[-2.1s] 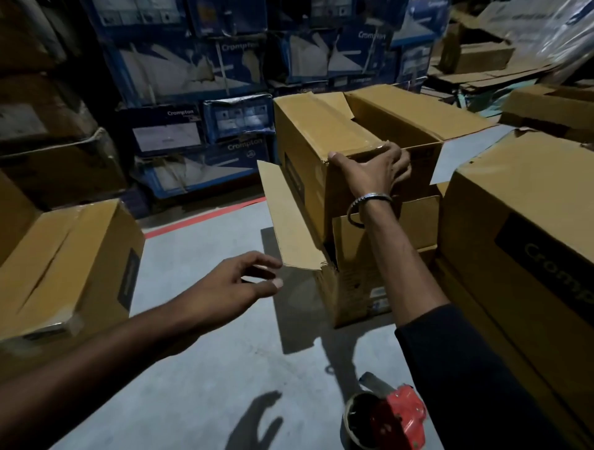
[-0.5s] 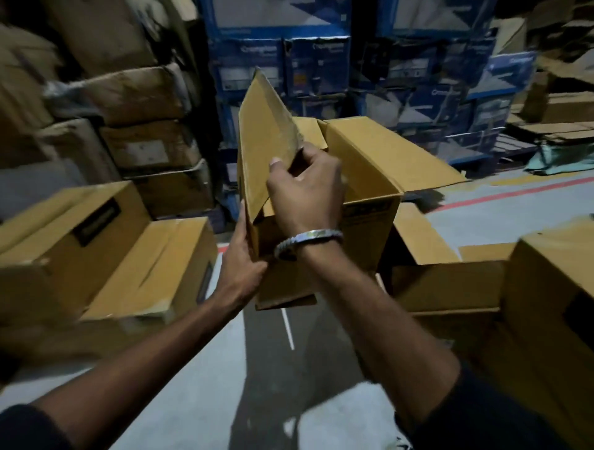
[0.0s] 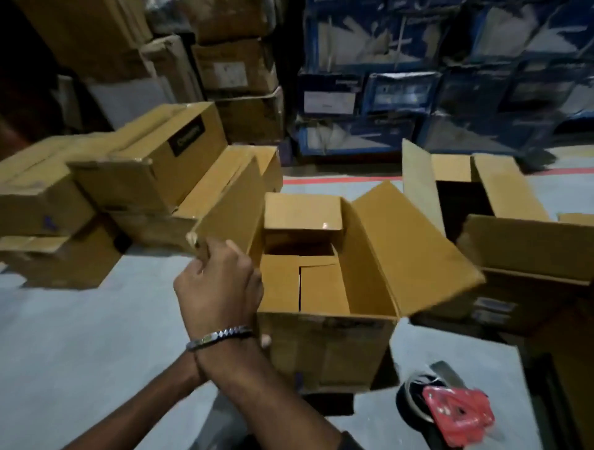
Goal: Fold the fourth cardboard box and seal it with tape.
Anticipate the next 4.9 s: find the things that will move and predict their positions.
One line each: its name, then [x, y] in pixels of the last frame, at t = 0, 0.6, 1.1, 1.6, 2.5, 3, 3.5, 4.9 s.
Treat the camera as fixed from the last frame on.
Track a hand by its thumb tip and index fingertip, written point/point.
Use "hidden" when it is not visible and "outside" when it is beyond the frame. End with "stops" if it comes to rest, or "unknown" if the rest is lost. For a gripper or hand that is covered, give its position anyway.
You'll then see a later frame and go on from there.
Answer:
brown cardboard box: [320, 288] [284, 307] [260, 341] [288, 338] [268, 335] [264, 341] [261, 354] outside
red and black tape dispenser: [450, 408] [450, 408] [450, 408] [450, 408] [450, 408] [450, 408] [450, 414] [312, 334]
right hand: [196, 269]/[197, 255] [249, 345]/[265, 334] [299, 402]/[305, 374] [350, 326]/[376, 300] [291, 415]/[285, 371] [378, 348]/[386, 337] outside [289, 438]/[297, 428]

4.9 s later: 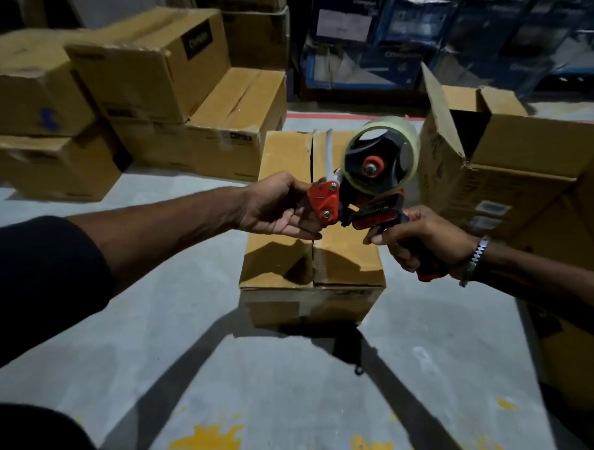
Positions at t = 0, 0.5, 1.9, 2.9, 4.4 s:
red and black tape dispenser: [371, 190] [367, 208] [350, 281] [345, 282] [345, 278]
left hand: [313, 191]/[326, 213] [306, 232]/[312, 236] [228, 283]/[232, 284] [233, 289]/[231, 304] [272, 288]/[281, 275]
right hand: [375, 243]/[372, 247] [375, 253]/[371, 260] [383, 302]/[383, 299] [382, 301]/[390, 303] [379, 300]/[385, 302]

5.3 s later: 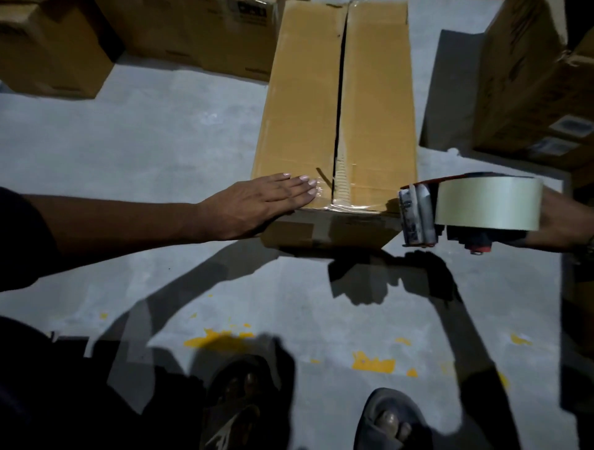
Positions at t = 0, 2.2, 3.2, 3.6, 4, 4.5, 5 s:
red and black tape dispenser: [469, 212] [445, 210] [442, 211] [460, 194] [475, 179] [459, 188] [472, 178]
left hand: [277, 205]/[312, 187] [377, 211]/[385, 206] unknown
right hand: [503, 240]/[491, 225] [478, 268]/[483, 277] [500, 229]/[507, 215] unknown

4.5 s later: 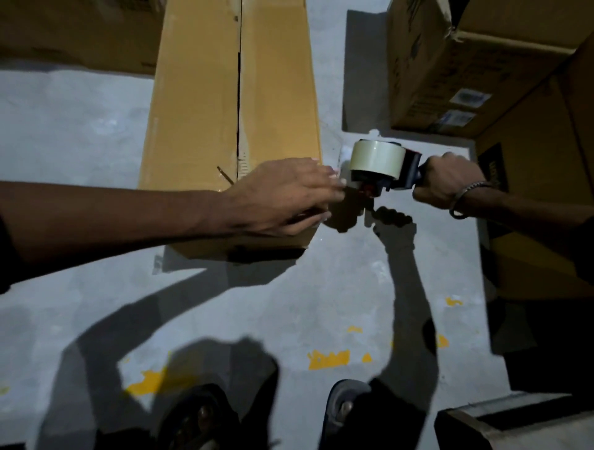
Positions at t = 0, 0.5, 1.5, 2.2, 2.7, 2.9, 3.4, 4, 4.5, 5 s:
brown cardboard box: [237, 121] [237, 118] [242, 124] [306, 213] [311, 233] [303, 244] stops
red and black tape dispenser: [381, 169] [388, 159] [398, 114] [402, 96] [302, 117] [269, 105] [258, 106] [208, 205] [235, 164] [247, 125]
left hand: [325, 212]/[333, 199] [326, 241]/[344, 218] [174, 143]/[148, 161] [209, 171]/[201, 147] [191, 154]/[204, 168] [195, 194]/[215, 205] [130, 209]/[134, 211] [44, 249]/[47, 251] [127, 210]/[159, 201] [141, 225]/[166, 219]
right hand: [419, 190]/[431, 184] [411, 205]/[421, 207] [348, 144]/[339, 141] [346, 154]/[325, 144] [284, 200]/[241, 170] [254, 195]/[207, 162] [252, 203]/[225, 185] [260, 229]/[277, 219] [260, 228]/[245, 238] [260, 198]/[255, 214]

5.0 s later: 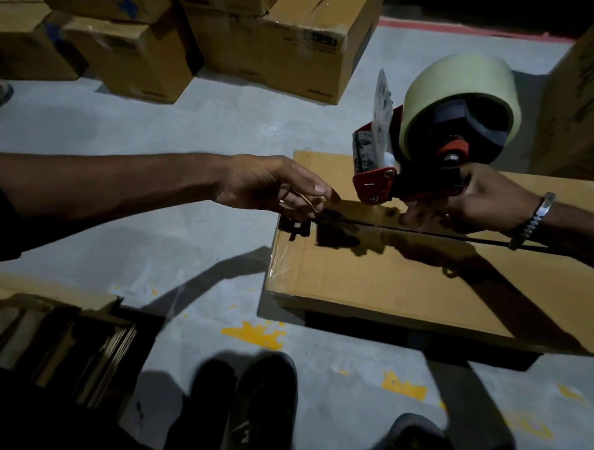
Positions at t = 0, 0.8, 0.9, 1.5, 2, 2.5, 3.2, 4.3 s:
brown cardboard box: [432, 255] [432, 255] [432, 255] [432, 255] [432, 255] [432, 255] [439, 254] [411, 267]
red and black tape dispenser: [436, 144] [476, 125] [463, 129] [424, 189] [423, 202] [406, 208] [397, 204] [392, 195]
left hand: [321, 199]/[334, 201] [340, 178]/[351, 176] [330, 178]/[341, 175] [255, 189]/[262, 184] [267, 203]/[274, 194] [279, 220]/[275, 214] [295, 186]/[293, 194] [311, 123]/[306, 130]
right hand: [416, 204]/[421, 212] [441, 190]/[432, 197] [431, 197]/[426, 202] [437, 229]/[435, 222] [437, 239]/[445, 235] [424, 243]/[444, 244] [420, 236]/[442, 240] [418, 246]/[436, 247]

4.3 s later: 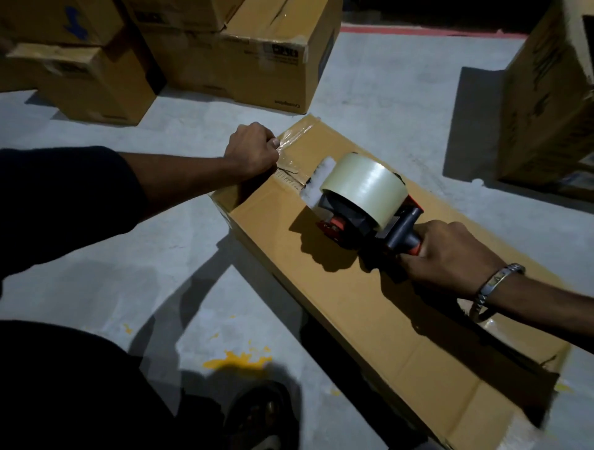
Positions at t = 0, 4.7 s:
brown cardboard box: [390, 278] [357, 181]
red and black tape dispenser: [362, 209] [552, 301]
left hand: [276, 139]/[273, 145] [341, 247]/[391, 188]
right hand: [393, 260]/[411, 259] [538, 355]/[583, 394]

